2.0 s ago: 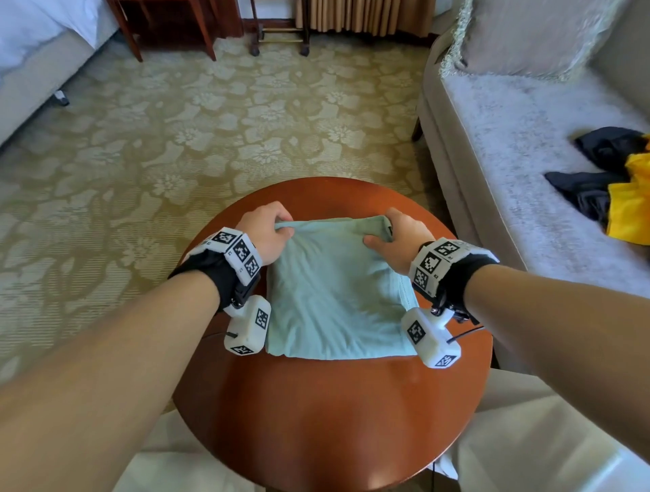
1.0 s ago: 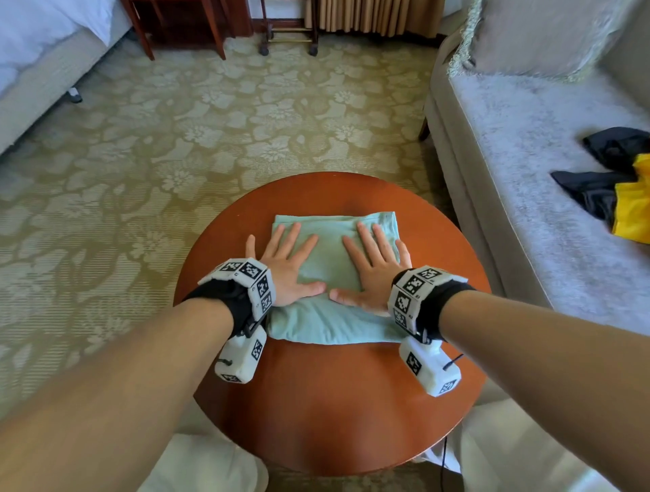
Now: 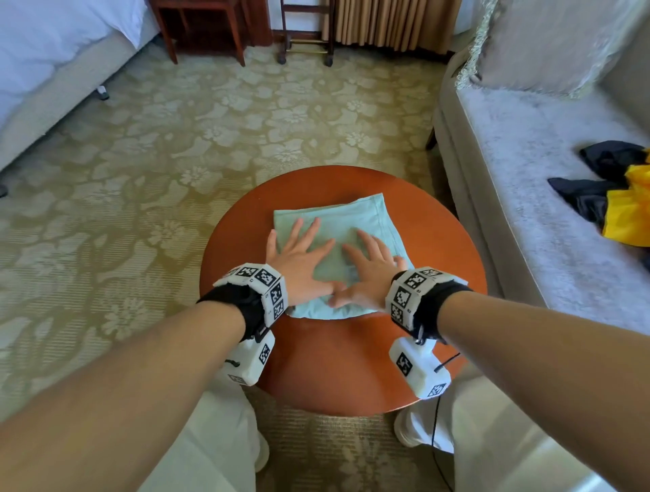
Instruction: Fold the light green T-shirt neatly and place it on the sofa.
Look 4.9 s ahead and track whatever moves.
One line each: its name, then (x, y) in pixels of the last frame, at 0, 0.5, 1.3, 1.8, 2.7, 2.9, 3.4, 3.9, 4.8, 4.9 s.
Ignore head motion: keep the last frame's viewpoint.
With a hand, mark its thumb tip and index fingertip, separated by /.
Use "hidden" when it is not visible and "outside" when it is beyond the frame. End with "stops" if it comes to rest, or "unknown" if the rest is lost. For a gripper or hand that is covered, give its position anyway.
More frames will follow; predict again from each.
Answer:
light green T-shirt: (337, 254) (342, 280) (314, 336) (323, 322) (326, 296) (325, 300) (322, 294) (317, 300) (338, 312) (338, 314)
left hand: (344, 290)/(336, 238) (323, 336)/(320, 292) (272, 310)/(265, 302) (290, 285)/(271, 276) (274, 273)/(254, 264) (297, 268)/(281, 235) (316, 280)/(296, 250) (300, 277)/(287, 262) (336, 305)/(298, 312) (332, 309)/(301, 314)
right hand: (329, 303)/(340, 242) (378, 328)/(361, 285) (362, 303)/(365, 303) (352, 302)/(364, 291) (364, 261)/(393, 254) (352, 261)/(384, 231) (317, 302)/(329, 259) (330, 282)/(339, 253) (345, 302)/(369, 304) (348, 306)/(366, 308)

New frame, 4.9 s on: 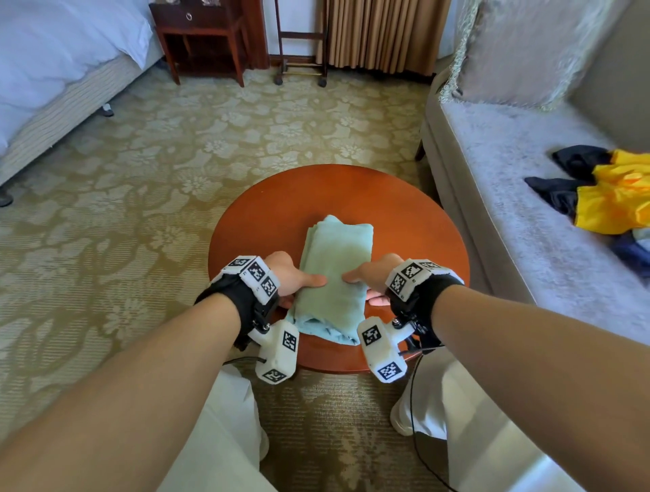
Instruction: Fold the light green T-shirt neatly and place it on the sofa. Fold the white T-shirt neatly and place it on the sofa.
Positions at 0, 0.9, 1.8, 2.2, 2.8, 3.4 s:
light green T-shirt: (334, 278) (607, 263) outside outside outside outside
left hand: (329, 279)/(301, 288) (559, 246)/(534, 241) outside outside outside outside
right hand: (343, 277)/(360, 280) (591, 240)/(587, 247) outside outside outside outside

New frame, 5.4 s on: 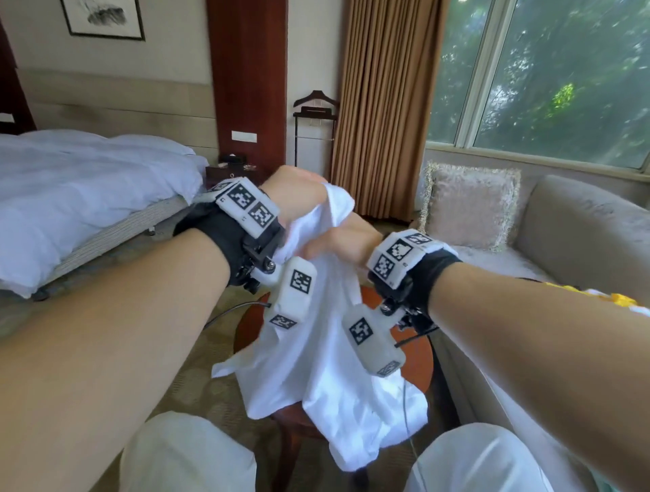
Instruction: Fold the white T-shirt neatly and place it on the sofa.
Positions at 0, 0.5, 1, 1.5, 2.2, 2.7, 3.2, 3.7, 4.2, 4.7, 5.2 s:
white T-shirt: (320, 340) (338, 328) (341, 310) (350, 353) (329, 331) (330, 313) (323, 335) (325, 338) (317, 286) (333, 282) (363, 286)
left hand: (315, 192)/(328, 186) (325, 198)/(303, 208) (285, 158)/(271, 197) (342, 280)/(349, 256) (333, 255)/(338, 224) (331, 192)/(330, 195) (307, 212)/(281, 169) (335, 240)/(329, 238) (305, 155)/(293, 168) (296, 116)/(278, 117) (309, 30)/(243, 33)
right hand: (297, 255)/(302, 230) (354, 253)/(349, 257) (369, 288)/(372, 290) (341, 263)/(344, 260) (348, 254)/(344, 256) (333, 288)/(344, 269) (344, 269)/(351, 277) (342, 272)/(346, 254) (381, 257)/(386, 262) (465, 154)/(456, 174) (541, 46)/(523, 91)

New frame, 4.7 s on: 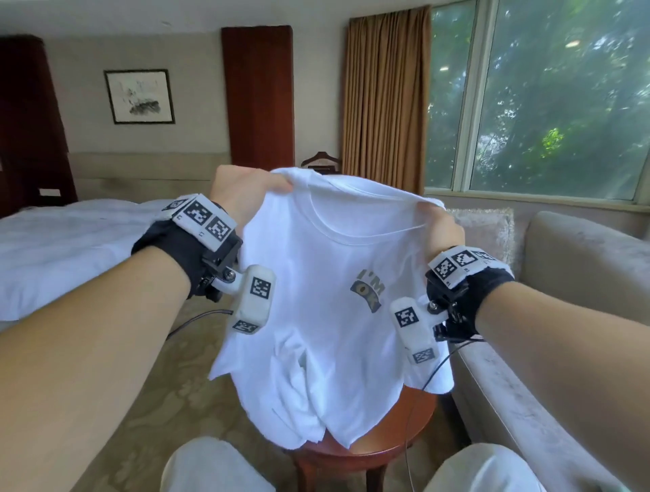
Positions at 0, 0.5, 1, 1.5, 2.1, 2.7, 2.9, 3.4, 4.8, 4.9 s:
white T-shirt: (330, 309) (354, 310) (346, 366) (341, 382) (335, 385) (347, 389) (351, 385) (344, 382) (334, 379) (333, 380)
left hand: (293, 191)/(281, 192) (296, 146)/(258, 144) (296, 282)/(285, 282) (294, 322)/(284, 327) (302, 336)/(283, 322) (335, 361)/(317, 338) (340, 355)/(326, 335) (290, 341)/(291, 342) (264, 324)/(262, 317) (262, 322)/(254, 321)
right hand: (419, 205)/(419, 219) (438, 143)/(448, 163) (392, 281)/(405, 290) (373, 320)/(386, 329) (344, 320)/(370, 314) (358, 353)/(383, 338) (367, 347)/(388, 336) (304, 360)/(321, 337) (291, 363)/(313, 346) (291, 365)/(313, 345)

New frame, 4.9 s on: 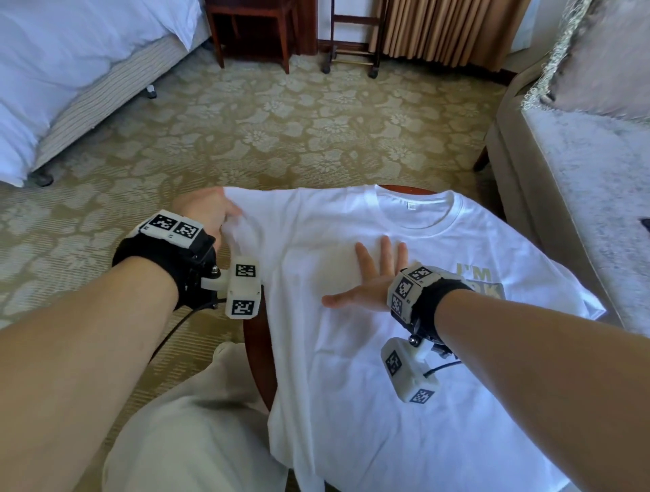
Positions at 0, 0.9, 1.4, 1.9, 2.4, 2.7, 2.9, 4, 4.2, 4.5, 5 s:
white T-shirt: (396, 330) (412, 362) (416, 370) (407, 374) (424, 365) (421, 362) (413, 349) (410, 339) (406, 338) (403, 340) (401, 341)
left hand: (259, 211)/(245, 201) (261, 354)/(252, 362) (270, 380)/(260, 375) (288, 344)/(256, 312) (410, 421)/(396, 323) (405, 329)/(366, 286) (365, 293)/(322, 249) (420, 297)/(374, 238) (401, 293)/(352, 236) (370, 275)/(326, 235) (410, 278)/(365, 239)
right hand: (320, 302)/(358, 247) (326, 424)/(340, 295) (333, 433)/(347, 303) (342, 371)/(384, 290) (470, 394)/(516, 340) (499, 343)/(549, 302) (498, 314)/(550, 287) (492, 275)/(523, 249) (501, 268)/(534, 256) (565, 285)/(580, 282) (588, 307)/(582, 323)

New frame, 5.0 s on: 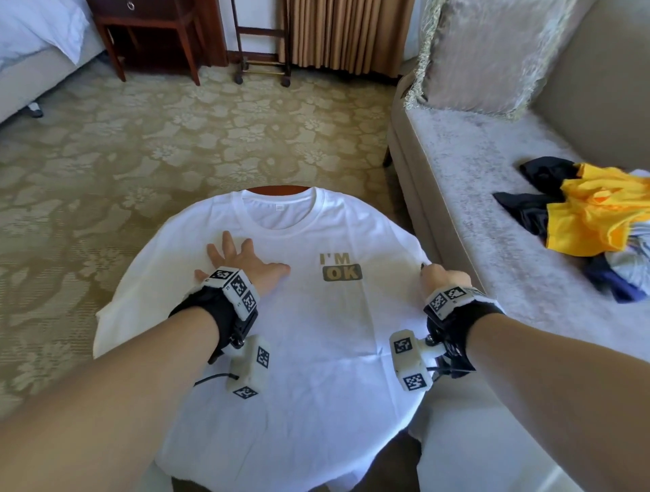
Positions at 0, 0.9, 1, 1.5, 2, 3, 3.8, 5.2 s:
white T-shirt: (284, 330) (283, 333) (282, 331) (284, 329) (287, 321) (292, 321) (282, 332) (258, 332)
left hand: (286, 269)/(246, 238) (291, 277)/(246, 237) (289, 278)/(246, 236) (329, 260)/(297, 225) (419, 302)/(402, 247) (372, 223)/(359, 212) (369, 275)/(361, 238) (100, 280)/(115, 273)
right hand: (431, 270)/(434, 284) (426, 262)/(426, 265) unknown

